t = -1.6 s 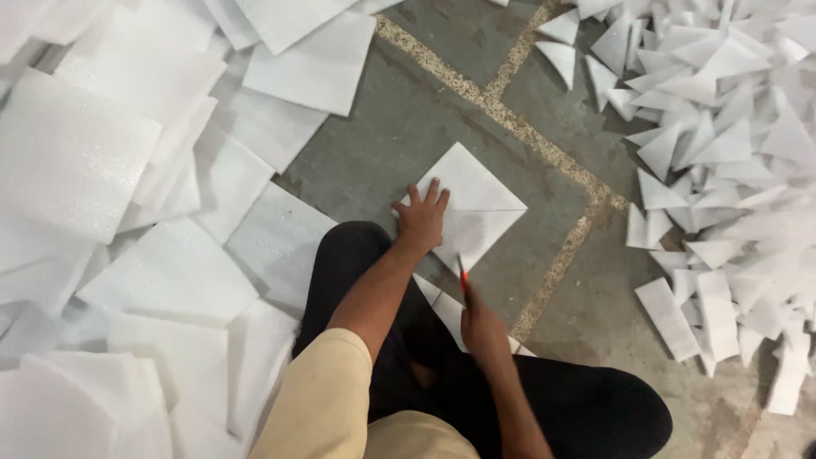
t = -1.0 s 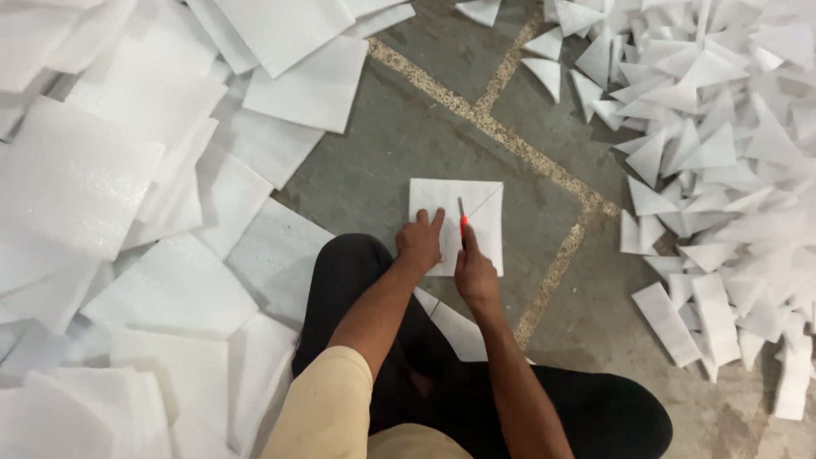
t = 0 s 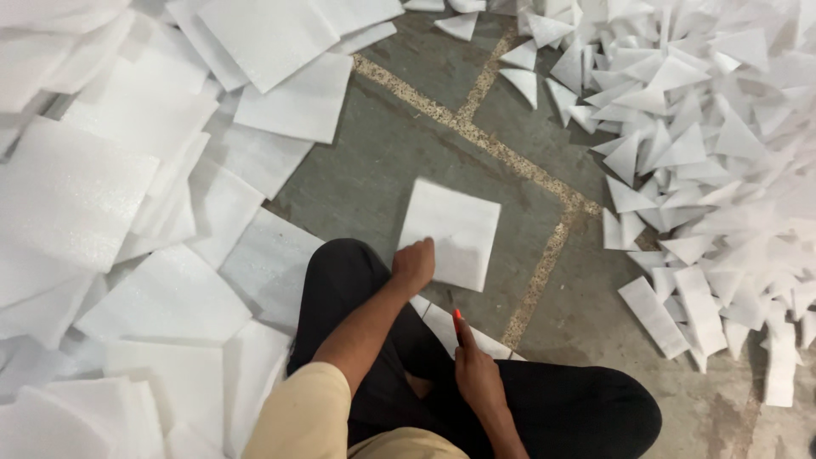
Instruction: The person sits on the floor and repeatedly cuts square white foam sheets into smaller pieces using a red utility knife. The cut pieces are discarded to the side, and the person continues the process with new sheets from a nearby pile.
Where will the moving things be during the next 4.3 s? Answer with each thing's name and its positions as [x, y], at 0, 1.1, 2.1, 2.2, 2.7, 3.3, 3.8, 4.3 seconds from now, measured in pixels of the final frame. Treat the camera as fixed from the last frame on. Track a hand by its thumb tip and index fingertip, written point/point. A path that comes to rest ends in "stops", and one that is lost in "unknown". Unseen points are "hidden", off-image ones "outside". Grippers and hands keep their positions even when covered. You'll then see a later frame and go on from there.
red utility knife: [456, 316] [451, 266] [516, 271] [509, 270] [476, 270] [449, 310] [529, 304] [563, 303]
square white foam sheet: [450, 235] [444, 227] [466, 269] [468, 270] [443, 273] [431, 315] [459, 311] [530, 281]
left hand: [429, 249]/[428, 245] [434, 254]/[433, 211] [453, 253]/[446, 235] [470, 256]/[458, 239] [438, 262]/[437, 249] [428, 338]/[425, 302] [435, 299]/[424, 260] [522, 290]/[546, 258]
right hand: [460, 351]/[465, 315] [456, 288]/[457, 263] [494, 278]/[488, 281] [487, 277]/[481, 272] [454, 286]/[449, 281] [441, 333]/[454, 296] [506, 310]/[517, 301] [555, 300]/[538, 295]

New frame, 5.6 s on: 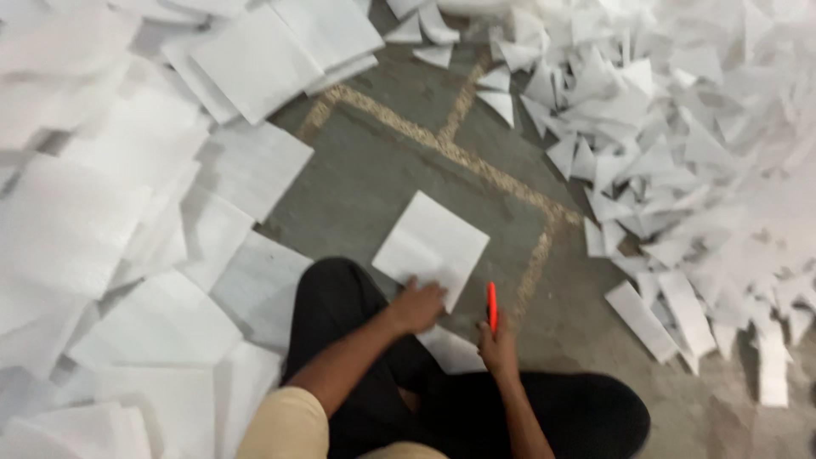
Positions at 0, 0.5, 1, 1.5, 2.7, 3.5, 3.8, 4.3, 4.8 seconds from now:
red utility knife: [492, 306] [444, 267] [431, 206] [451, 325] [435, 219] [441, 242] [437, 220] [450, 325] [446, 271]
left hand: [434, 313]/[443, 305] [413, 264]/[415, 226] [418, 251]/[418, 228] [418, 256]/[419, 224] [417, 269]/[420, 225] [426, 277]/[418, 229] [426, 276]/[417, 229] [425, 276]/[419, 233] [425, 266]/[422, 228]
right hand: [481, 321]/[491, 306] [445, 300]/[450, 266] [432, 230]/[433, 204] [456, 352]/[456, 323] [437, 241]/[438, 219] [443, 268]/[448, 242] [438, 243]/[442, 220] [456, 353]/[457, 323] [447, 300]/[453, 273]

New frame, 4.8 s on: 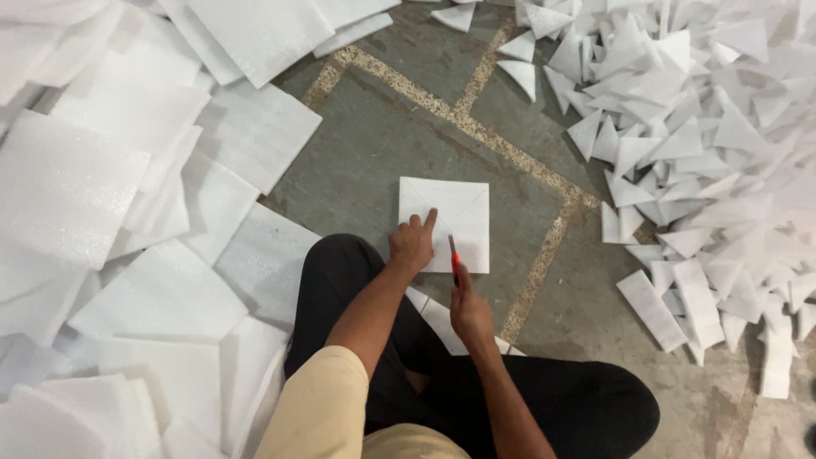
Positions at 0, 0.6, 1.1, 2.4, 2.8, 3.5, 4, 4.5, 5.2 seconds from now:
red utility knife: [455, 260] [448, 206] [474, 288] [487, 259] [484, 286] [464, 313] [530, 298] [553, 297] [510, 281]
square white foam sheet: [444, 226] [444, 225] [443, 232] [447, 254] [447, 284] [443, 322] [466, 308] [649, 184] hidden
square white foam sheet: [133, 102] [133, 102] [133, 102] [133, 102] [133, 102] [133, 102] [133, 102] [133, 102] [47, 110]
left hand: [433, 253]/[431, 214] [434, 250]/[432, 210] [427, 250]/[423, 223] [444, 257]/[443, 234] [443, 263]/[440, 242] [439, 335]/[442, 297] [437, 307]/[428, 270] [616, 227]/[611, 154] [129, 201]/[109, 176]
right hand: [455, 291]/[462, 262] [447, 235]/[451, 209] [475, 314]/[484, 296] [466, 268]/[466, 262] [455, 301]/[454, 294] [453, 339]/[463, 304] [510, 306]/[518, 297] [557, 284]/[535, 286] [495, 275]/[491, 271]

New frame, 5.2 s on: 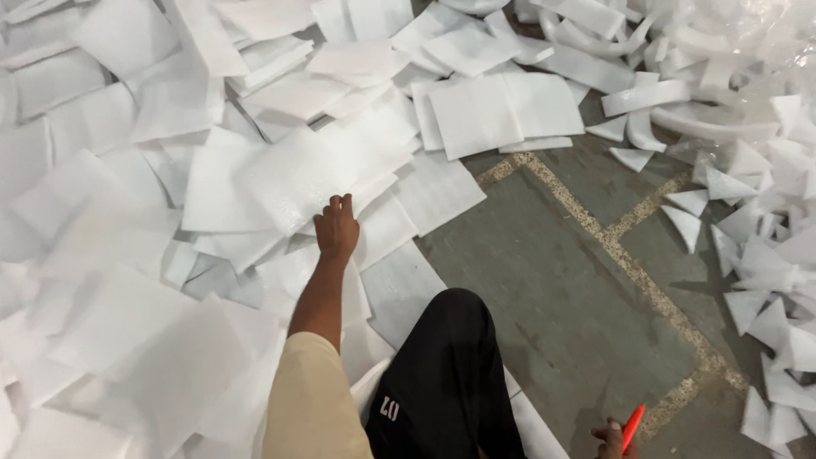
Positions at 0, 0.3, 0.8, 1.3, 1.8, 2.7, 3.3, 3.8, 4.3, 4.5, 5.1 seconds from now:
red utility knife: [632, 427] [630, 416] [648, 421] outside outside [626, 416] [582, 295] [582, 286] [555, 423] [567, 390] [587, 284]
square white foam sheet: [357, 153] [356, 151] [561, 292] [595, 406] outside [562, 300] [568, 320] [570, 324] [581, 323] [567, 312] [571, 323]
left hand: [348, 219]/[346, 200] [367, 208]/[360, 192] [499, 280]/[501, 278] [592, 343]/[602, 329] [602, 390]/[599, 396] [533, 296]/[556, 272] [540, 322]/[557, 297] [545, 322]/[558, 300] [543, 341]/[554, 307] [543, 349]/[552, 300] [542, 347]/[557, 297]
right hand: [616, 411]/[612, 407] [607, 407]/[601, 409] [624, 420]/[614, 419] [659, 445]/[660, 443] [660, 448]/[647, 439] [607, 433]/[628, 420] [572, 323]/[587, 294] [576, 311]/[585, 288] outside/[564, 426] [560, 424]/[576, 392] [580, 307]/[591, 285]

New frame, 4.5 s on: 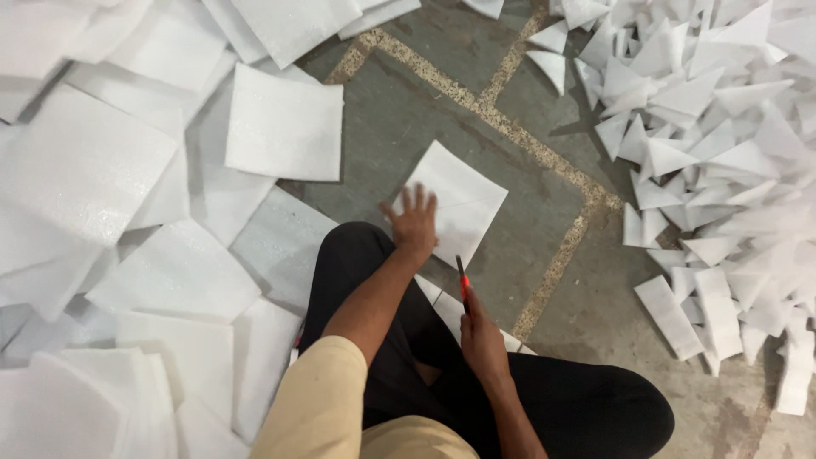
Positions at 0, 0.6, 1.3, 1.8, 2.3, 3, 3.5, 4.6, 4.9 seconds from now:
red utility knife: [464, 283] [459, 169] [458, 313] [463, 201] [461, 244] [465, 257] [463, 196] [517, 267] [493, 269]
square white foam sheet: [447, 204] [454, 215] [457, 212] [457, 215] [459, 213] [459, 216] [459, 219] [474, 260] [491, 236]
left hand: [435, 246]/[431, 196] [433, 245]/[435, 191] [437, 244]/[435, 193] [442, 245]/[437, 197] [444, 245]/[439, 196] [445, 249]/[446, 199] [443, 248]/[445, 197] [457, 237]/[447, 218] [492, 255]/[485, 236]
right hand: [465, 316]/[472, 282] [458, 196]/[463, 169] [462, 349]/[467, 315] [462, 232]/[470, 204] [464, 271]/[466, 245] [463, 289]/[473, 256] [460, 220]/[468, 193] [500, 276]/[498, 277] [487, 265]/[474, 269]

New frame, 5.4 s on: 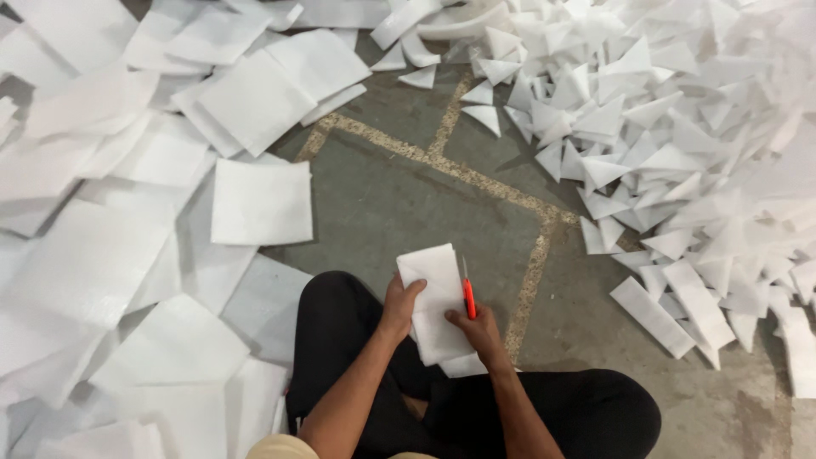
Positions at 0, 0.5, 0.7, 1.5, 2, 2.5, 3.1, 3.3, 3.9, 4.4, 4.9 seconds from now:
red utility knife: [469, 297] [455, 348] [455, 337] [489, 318] [547, 316] [493, 321] [557, 317] [554, 325] [580, 328] [483, 312] [424, 231]
square white foam sheet: [435, 303] [429, 347] [437, 350] [467, 359] hidden hidden hidden hidden hidden hidden hidden
square white foam sheet: [263, 201] [263, 201] [263, 201] [263, 201] [263, 201] [263, 201] [486, 296] [485, 311] [456, 286] [416, 260] [419, 259]
left hand: [425, 284]/[427, 270] [435, 333]/[438, 309] [432, 373]/[440, 334] [482, 360]/[472, 319] [613, 247]/[635, 196] [260, 216]/[210, 197] [438, 294]/[440, 273] [444, 263]/[432, 252] [402, 259]/[406, 261] [411, 297]/[405, 246] [409, 291]/[410, 245]
right hand: [449, 314]/[449, 309] [437, 356]/[449, 335] [441, 363]/[452, 333] [488, 326]/[494, 317] [525, 322]/[526, 323] [478, 332]/[485, 323] [528, 313]/[539, 304] [530, 317]/[530, 315] [558, 321]/[556, 321] [478, 333]/[492, 306] [428, 260]/[427, 230]

